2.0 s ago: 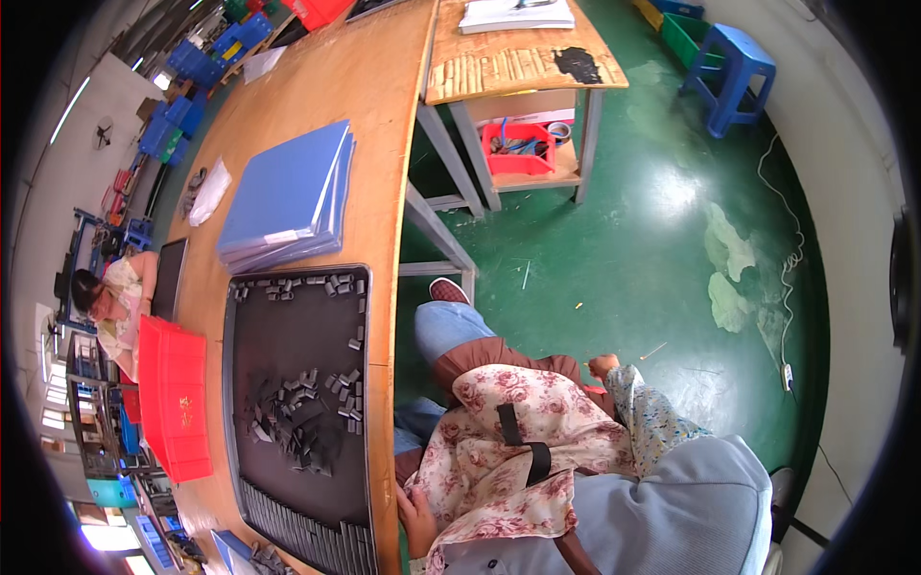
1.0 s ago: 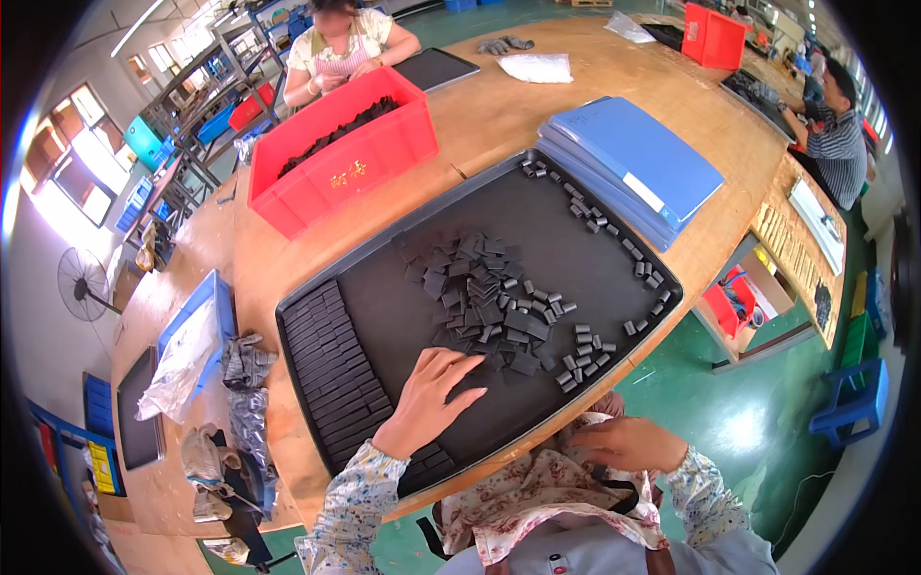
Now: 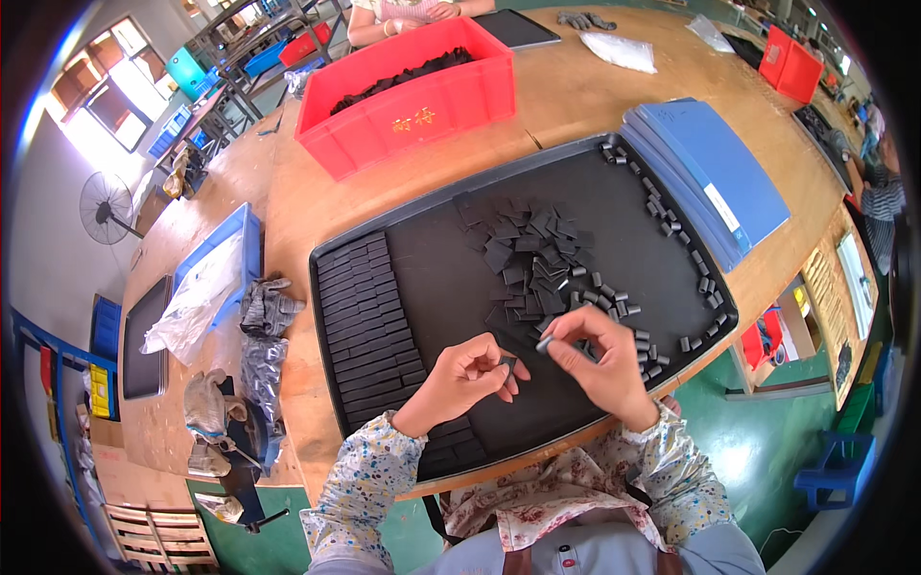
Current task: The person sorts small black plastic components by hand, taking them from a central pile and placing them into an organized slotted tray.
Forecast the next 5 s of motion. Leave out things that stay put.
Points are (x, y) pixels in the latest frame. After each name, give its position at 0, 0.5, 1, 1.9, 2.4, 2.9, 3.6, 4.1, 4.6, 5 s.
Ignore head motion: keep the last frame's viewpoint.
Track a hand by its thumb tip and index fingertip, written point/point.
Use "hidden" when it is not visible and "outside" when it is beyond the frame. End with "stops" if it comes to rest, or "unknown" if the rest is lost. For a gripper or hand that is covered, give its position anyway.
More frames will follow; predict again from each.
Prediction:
flat black plastic sleeve: (508, 364) (510, 389) (514, 388) (522, 385) (521, 393) (523, 384) (516, 389) (519, 389) hidden hidden
small gray cylinder: (544, 344) (535, 369) (535, 373) (537, 380) (535, 384) (533, 389) (534, 379) hidden hidden hidden
left hand: (505, 370)/(493, 376) (519, 403)/(516, 386) (516, 398)/(513, 383) (519, 396)/(521, 377) (510, 393)/(512, 375) (516, 397)/(517, 380) (511, 397)/(514, 384) (515, 397)/(517, 390) (471, 395)/(472, 384) (487, 399)/(484, 387)
right hand: (551, 345)/(556, 337) (542, 369)/(544, 361) (530, 399)/(524, 391) (539, 382)/(545, 363) (525, 397)/(520, 379) (535, 388)/(531, 368) (536, 379)/(540, 359) (530, 394)/(532, 386) (526, 393)/(520, 367) (540, 372)/(543, 362)

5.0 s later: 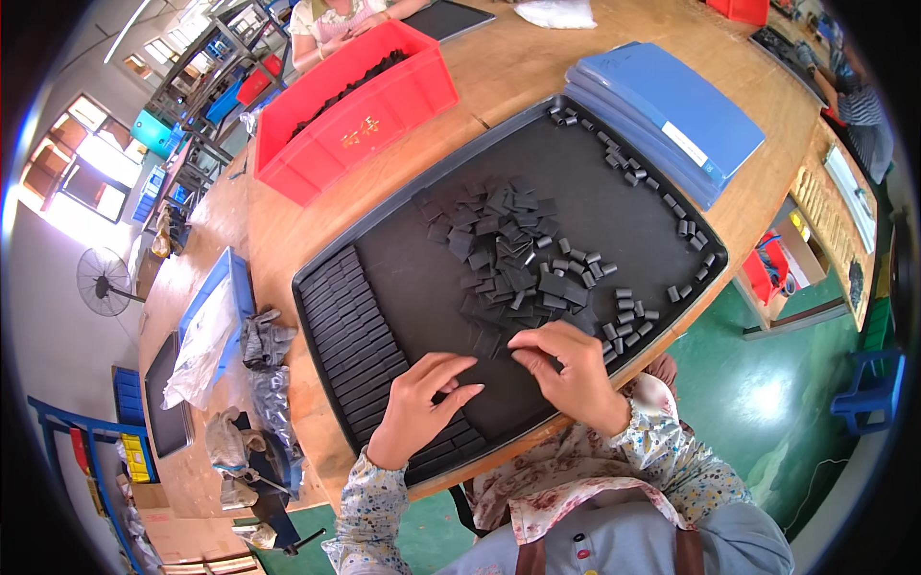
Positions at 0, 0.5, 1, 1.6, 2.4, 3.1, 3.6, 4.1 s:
flat black plastic sleeve: hidden (469, 348) (485, 364) (488, 379) hidden hidden hidden hidden
flat black plastic sleeve: hidden hidden hidden hidden hidden (468, 375) (482, 372) (488, 383)
left hand: (475, 388)/(469, 377) (472, 356)/(462, 349) (493, 374)/(489, 362) (489, 388)/(487, 374) (452, 362)/(445, 350) (475, 381)/(470, 381) (479, 379)/(475, 369) (479, 389)/(479, 374)
right hand: (520, 352)/(519, 342) (591, 283)/(584, 271) (520, 366)/(511, 348) (502, 371)/(503, 353) (498, 369)/(469, 346) (523, 331)/(513, 316) (594, 272)/(584, 245) (497, 390)/(482, 372)

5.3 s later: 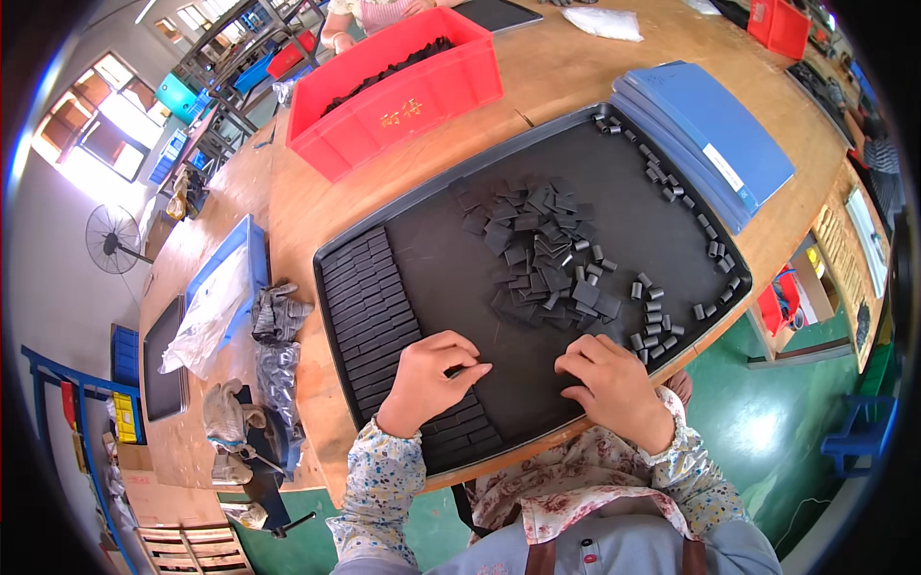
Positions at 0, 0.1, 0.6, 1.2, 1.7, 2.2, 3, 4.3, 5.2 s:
small gray cylinder: hidden hidden (671, 263) (671, 263) (671, 263) (671, 263) (671, 263) (545, 348) (535, 368)
left hand: (481, 362)/(473, 357) (480, 368)/(467, 368) (527, 404)/(521, 384) (516, 374)/(509, 366) (515, 391)/(516, 380) (517, 392)/(520, 380) (513, 385)/(498, 372) (514, 374)/(511, 371) (512, 388)/(510, 372)
right hand: (570, 391)/(565, 373) (566, 398)/(561, 381) (551, 396)/(544, 386) (615, 309)/(621, 299) (528, 375)/(533, 367) (530, 385)/(530, 376) (527, 375)/(528, 362) (539, 367)/(532, 344) (533, 370)/(539, 359)

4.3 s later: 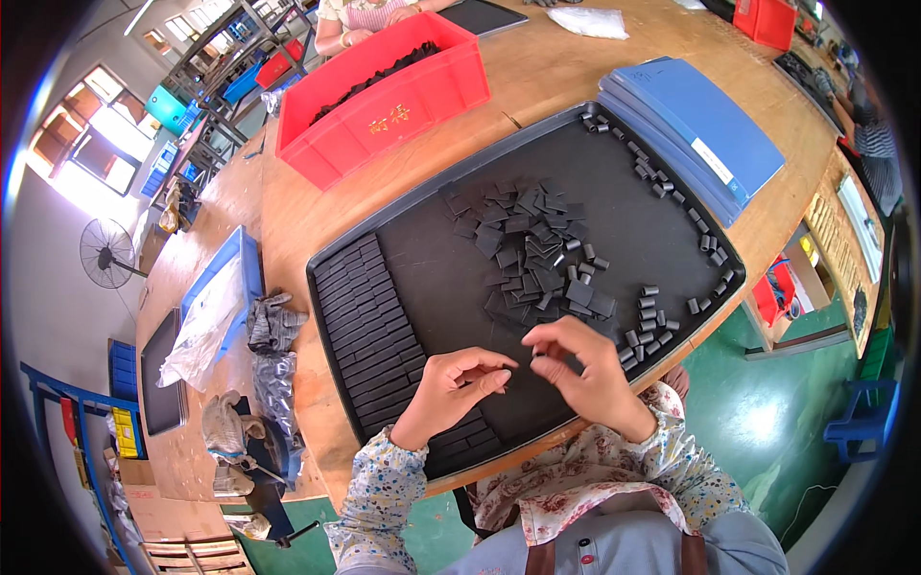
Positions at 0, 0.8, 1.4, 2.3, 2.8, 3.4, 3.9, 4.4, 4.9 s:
small gray cylinder: (537, 349) (528, 369) hidden hidden hidden hidden hidden hidden hidden
flat black plastic sleeve: hidden hidden hidden hidden hidden (489, 360) (498, 375) (504, 373) (427, 348)
left hand: (509, 377)/(505, 373) (507, 391)/(505, 374) (504, 388)/(503, 372) (458, 350)/(449, 347) (466, 344)/(465, 336) (489, 375)/(486, 371) (499, 385)/(491, 376) (503, 385)/(497, 375) (454, 341)/(449, 333)
right hand: (534, 368)/(525, 345) (527, 371)/(533, 360) (524, 380)/(525, 361) (582, 310)/(579, 290) (591, 307)/(584, 295) (592, 286)/(582, 269) (518, 370)/(518, 355) (515, 375)/(516, 365) (554, 313)/(542, 297)

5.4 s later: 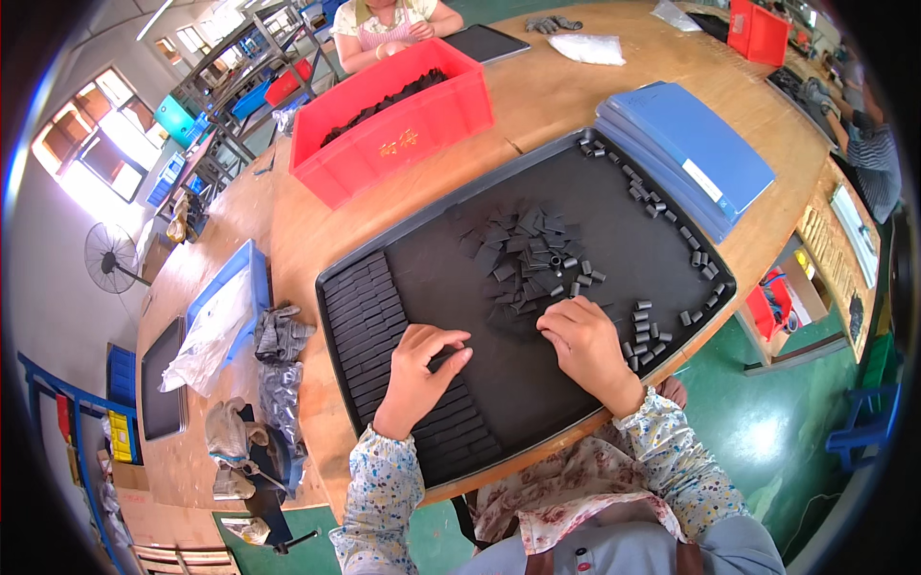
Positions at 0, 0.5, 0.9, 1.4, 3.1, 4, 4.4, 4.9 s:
flat black plastic sleeve: hidden hidden hidden (477, 363) (426, 352) (421, 347) stops
left hand: (465, 353)/(463, 337) (483, 362)/(481, 351) (522, 390)/(516, 369) (480, 366)/(469, 367) (435, 363)/(437, 348) (426, 360)/(426, 346) (428, 355)/(427, 341) (431, 355)/(430, 343)
right hand: (548, 338)/(544, 321) (547, 337)/(545, 332) (525, 382)/(525, 368) (517, 365)/(524, 355) (659, 377)/(659, 386) (641, 350)/(630, 341) (640, 328)/(637, 322) (625, 309)/(621, 303)

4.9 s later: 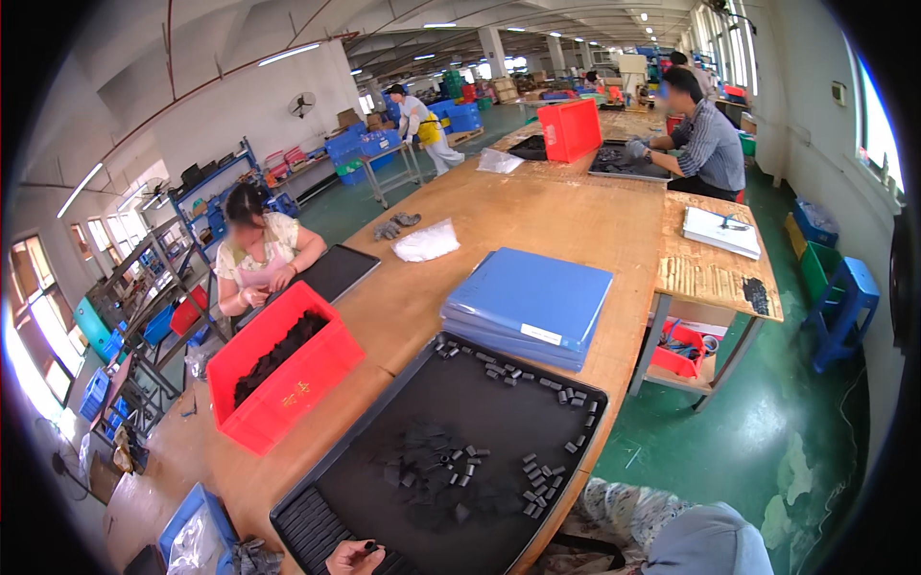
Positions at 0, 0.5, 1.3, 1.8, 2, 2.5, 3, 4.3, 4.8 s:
flat black plastic sleeve: (371, 546) (380, 547) (393, 538) (384, 546) (385, 544) (384, 540) (381, 539) (400, 531) (403, 532)
small gray cylinder: hidden hidden hidden hidden hidden hidden hidden (471, 456) (438, 492)
left hand: (381, 552)/(376, 543) (389, 551)/(382, 545) (398, 547)/(387, 540) (393, 551)/(383, 544) (394, 549)/(384, 542) (392, 545)/(381, 539) (388, 546)/(378, 538) (409, 538)/(399, 524) (411, 536)/(402, 526)
right hand: (544, 447)/(538, 444) (587, 441)/(580, 443) (631, 491)/(630, 492) (626, 474)/(624, 481) (612, 499)/(615, 493) (645, 494)/(653, 491) (643, 426)/(645, 442) (481, 462)/(468, 448) (415, 490)/(409, 483)

